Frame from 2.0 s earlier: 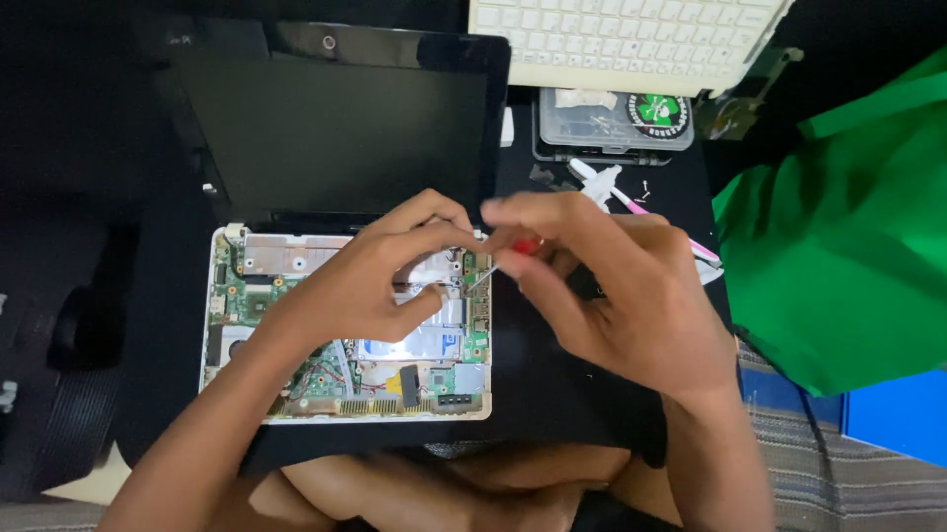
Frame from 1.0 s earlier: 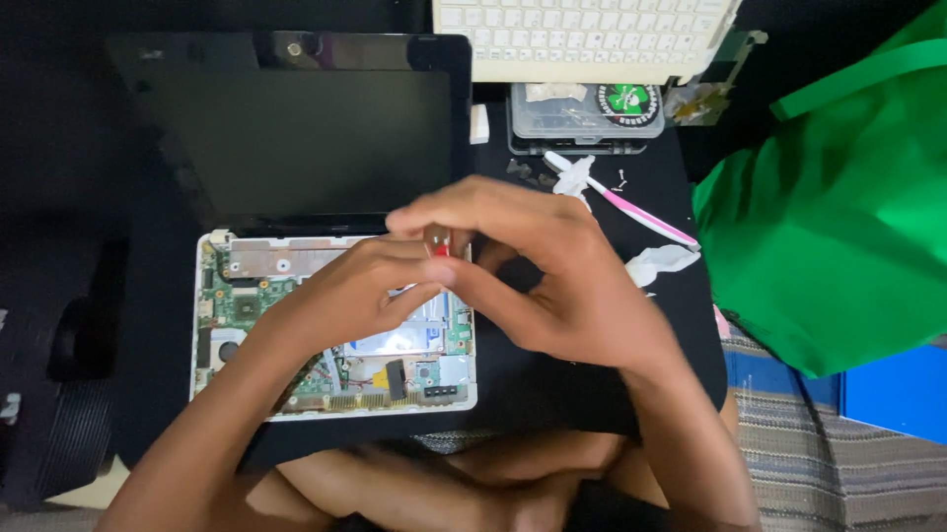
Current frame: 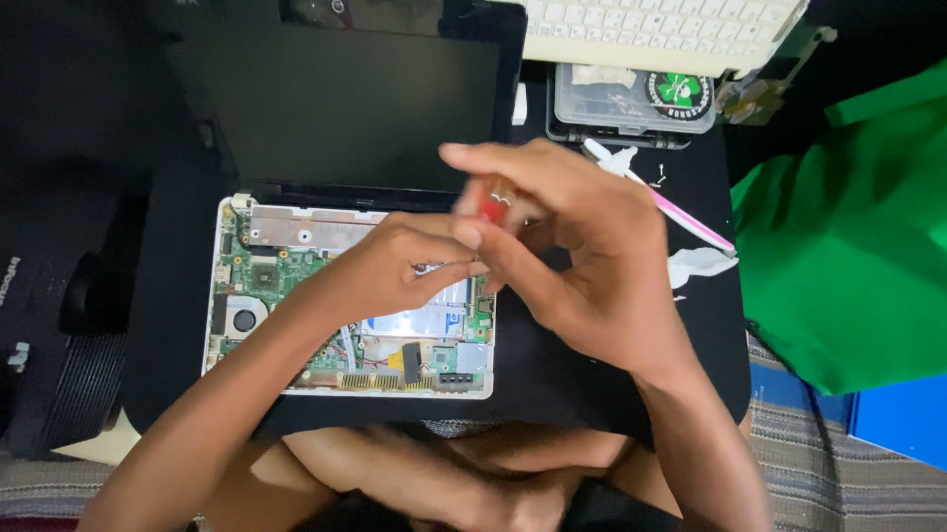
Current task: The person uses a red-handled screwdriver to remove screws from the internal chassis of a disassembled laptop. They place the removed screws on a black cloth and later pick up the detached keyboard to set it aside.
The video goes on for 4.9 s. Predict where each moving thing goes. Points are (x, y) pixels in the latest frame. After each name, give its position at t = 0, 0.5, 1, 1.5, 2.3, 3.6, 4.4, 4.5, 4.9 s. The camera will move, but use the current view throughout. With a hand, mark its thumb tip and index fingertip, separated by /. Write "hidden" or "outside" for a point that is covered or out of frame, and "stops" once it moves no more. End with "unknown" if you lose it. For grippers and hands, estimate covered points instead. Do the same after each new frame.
red-handled screwdriver: (493, 214) (483, 242) (488, 222) (503, 227) (486, 221) (486, 213) (513, 224) (472, 220) (471, 223)
left hand: (479, 274)/(490, 270) (476, 270)/(472, 270) (477, 267)/(492, 257) (489, 278)/(476, 276) (469, 269)/(495, 269) (466, 270)/(465, 192) (473, 265)/(495, 247) (469, 259)/(490, 246) (465, 264)/(495, 255)
right hand: (458, 225)/(448, 152) (439, 250)/(480, 208) (462, 224)/(500, 212) (457, 219)/(527, 247) (468, 236)/(452, 195) (446, 231)/(490, 210) (451, 203)/(534, 223) (475, 235)/(457, 154) (457, 229)/(451, 202)

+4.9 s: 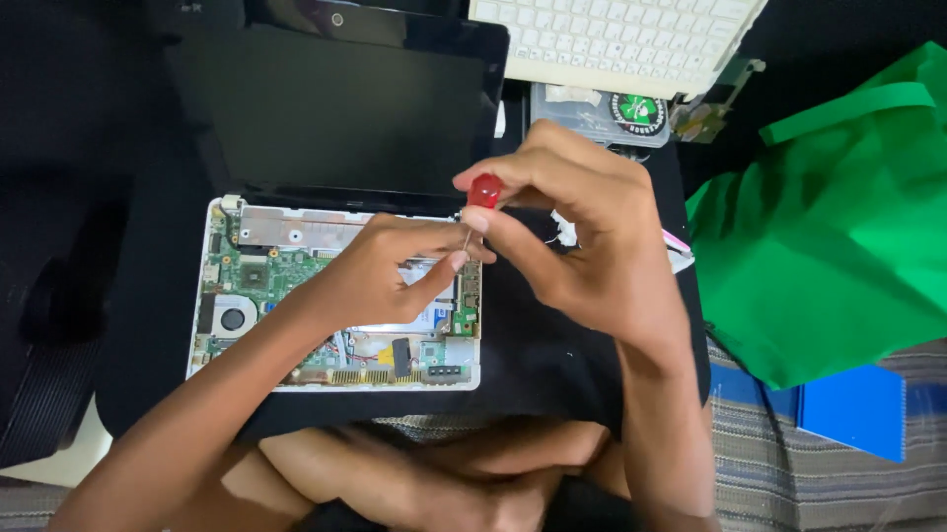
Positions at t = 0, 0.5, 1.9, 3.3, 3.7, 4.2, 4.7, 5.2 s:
red-handled screwdriver: (479, 204) (465, 217) (527, 225) (664, 173) (685, 251) (662, 274) (864, 253) (701, 283)
open laptop with exposed motherboard: (345, 217) (345, 217) (343, 208) (346, 192) (340, 184) (338, 186) (338, 183) (327, 196)
crumpled white tissue: (564, 229) (564, 229) (564, 229) (623, 156) (618, 209) (537, 179) stops
crumpled white tissue: (681, 260) (681, 260) (681, 260) (681, 260) (681, 260) (632, 291) (771, 204) (632, 284)
left hand: (461, 255)/(487, 248) (465, 258)/(485, 259) (425, 385)/(406, 340) (430, 346)/(411, 302) (431, 372)/(408, 319) (431, 378)/(408, 333) (432, 377)/(404, 332) (403, 376)/(389, 354)
right hand: (467, 209)/(462, 185) (459, 228)/(412, 170) (510, 151)/(499, 171) (636, 168)/(639, 179) (663, 259)/(656, 258) (613, 304)/(628, 252) (789, 266)/(829, 279) (665, 304)/(662, 267)

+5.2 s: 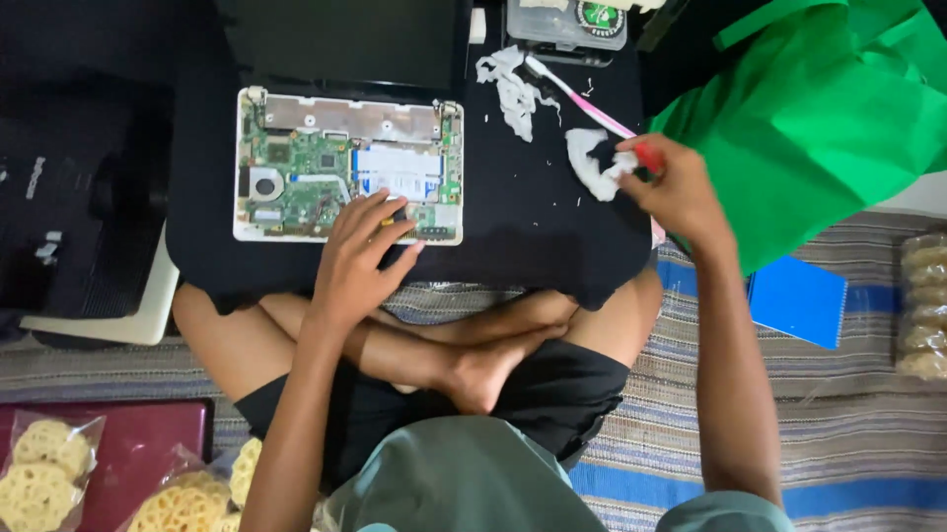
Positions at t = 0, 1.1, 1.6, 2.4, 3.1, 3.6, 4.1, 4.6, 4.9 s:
red-handled screwdriver: (650, 158) (573, 164) (623, 148) (605, 130) (573, 88) (612, 17) outside outside (628, 95)
open laptop with exposed motherboard: (351, 106) (356, 114) (314, 128) (280, 136) (277, 136) (274, 133) (273, 138) (275, 136) (279, 132)
white detached keyboard: outside outside outside (497, 87) (495, 87) (524, 53) outside outside outside
crumpled white tissue: (512, 92) (511, 93) (584, 141) stops
crumpled white tissue: (596, 163) hidden (576, 207) stops
pink and white toothbrush: (580, 100) (580, 100) (580, 100) (580, 100) (580, 100) (580, 100) (580, 100) (580, 100) (585, 76)
left hand: (427, 244)/(414, 228) (244, 47)/(250, 67) (161, 69)/(165, 102) (109, 90)/(125, 121) (113, 87)/(133, 118) (114, 85)/(127, 125) (106, 92)/(130, 148) (105, 84)/(142, 112) (105, 82)/(141, 96)
right hand: (624, 179)/(619, 149) (504, 135)/(516, 112) (601, 143)/(620, 165) (523, 138)/(548, 87) (481, 124)/(504, 34) (546, 15)/outside outside outside (561, 97)/(586, 95)

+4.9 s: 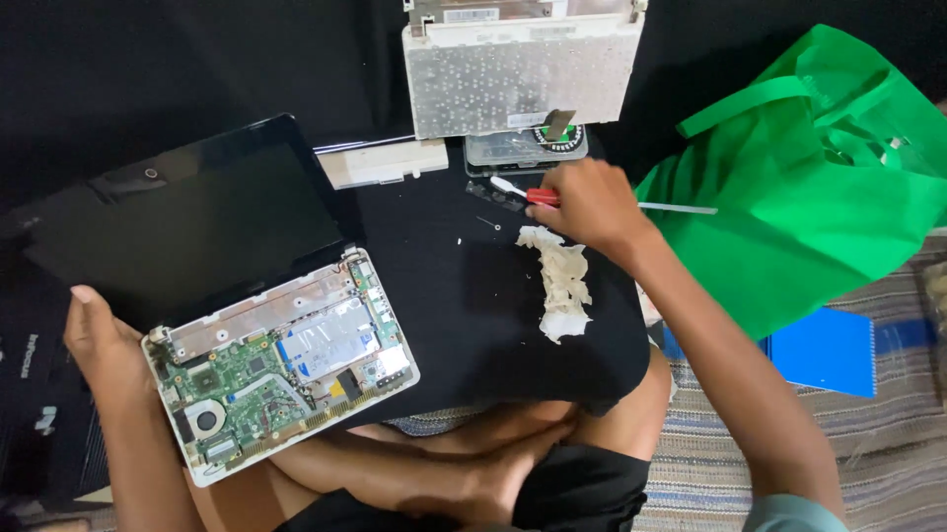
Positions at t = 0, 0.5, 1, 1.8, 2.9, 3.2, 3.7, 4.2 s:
red-handled screwdriver: (599, 202) (603, 231) (573, 199) (559, 195) (535, 208) (539, 204) (549, 197) (542, 206)
open laptop with exposed motherboard: (254, 296) (264, 287) (337, 269) (348, 269) stops
pink and white toothbrush: (550, 205) (555, 238) stops
left hand: (78, 289)/(118, 283) (63, 277)/(107, 291) (180, 237)/(205, 276) (203, 233)/(219, 276) (213, 231)/(216, 283) (217, 238)/(185, 206) (477, 205)/(480, 181) (492, 214)/(502, 196)
right hand: (533, 211)/(557, 205) (554, 234)/(555, 243) (519, 194)/(540, 202) (520, 191)/(526, 198) (498, 212)/(491, 192) (503, 204)/(502, 203) (511, 203)/(505, 197) (510, 210)/(494, 201)

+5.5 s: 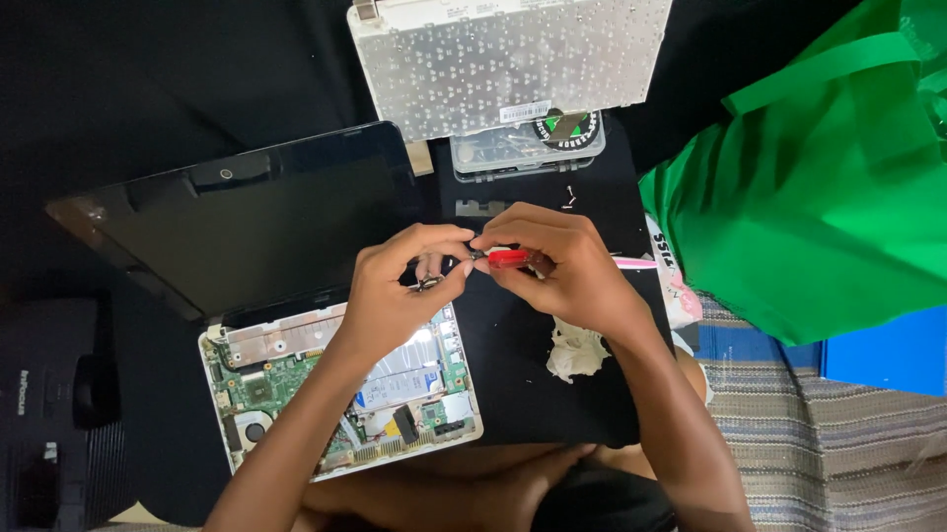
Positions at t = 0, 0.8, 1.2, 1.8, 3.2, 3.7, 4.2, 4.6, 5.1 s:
red-handled screwdriver: (530, 260) (538, 262) (535, 263) (535, 266) (623, 279) (689, 470) (588, 475) (536, 468) (555, 447)
left hand: (471, 265)/(475, 238) (463, 272)/(451, 216) (458, 272)/(451, 215) (460, 263)/(472, 251) (424, 443)/(423, 437) (429, 438)/(434, 435) (423, 437)/(430, 437) (424, 437)/(429, 432) (425, 438)/(427, 429)
right hand: (492, 260)/(471, 251) (485, 270)/(472, 224) (484, 270)/(469, 229) (500, 276)/(473, 224) (598, 251)/(572, 227) (717, 480)/(669, 418) (596, 459)/(564, 465) (531, 444)/(515, 461) (575, 428)/(542, 440)

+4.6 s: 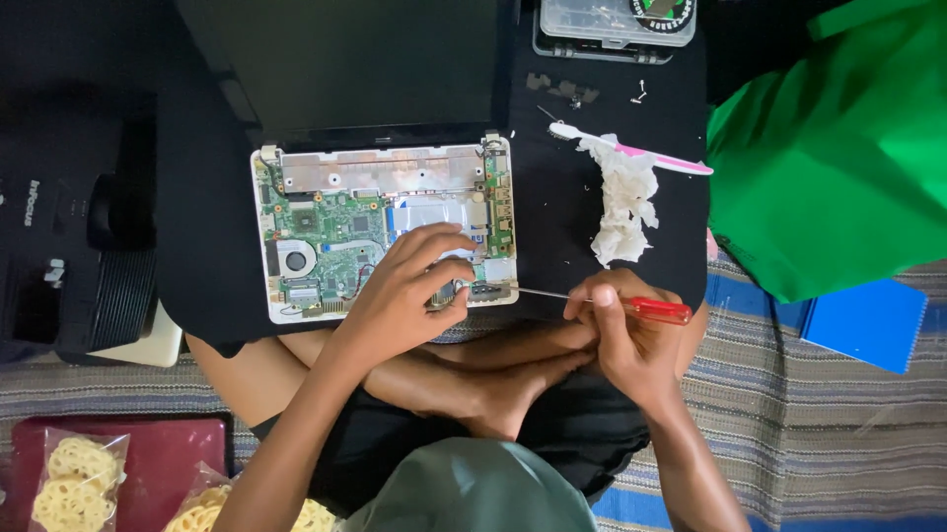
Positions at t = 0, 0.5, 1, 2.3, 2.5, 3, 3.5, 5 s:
red-handled screwdriver: (595, 301) (611, 291) (608, 286) (556, 333) (553, 327) (591, 295) (589, 289) (569, 283)
right hand: (597, 275)/(570, 298) (639, 270)/(595, 288) (651, 265)/(600, 283) (531, 328)/(533, 337) (521, 316)/(522, 338) (594, 276)/(570, 296) (599, 266)/(573, 294) (563, 258)/(554, 293)

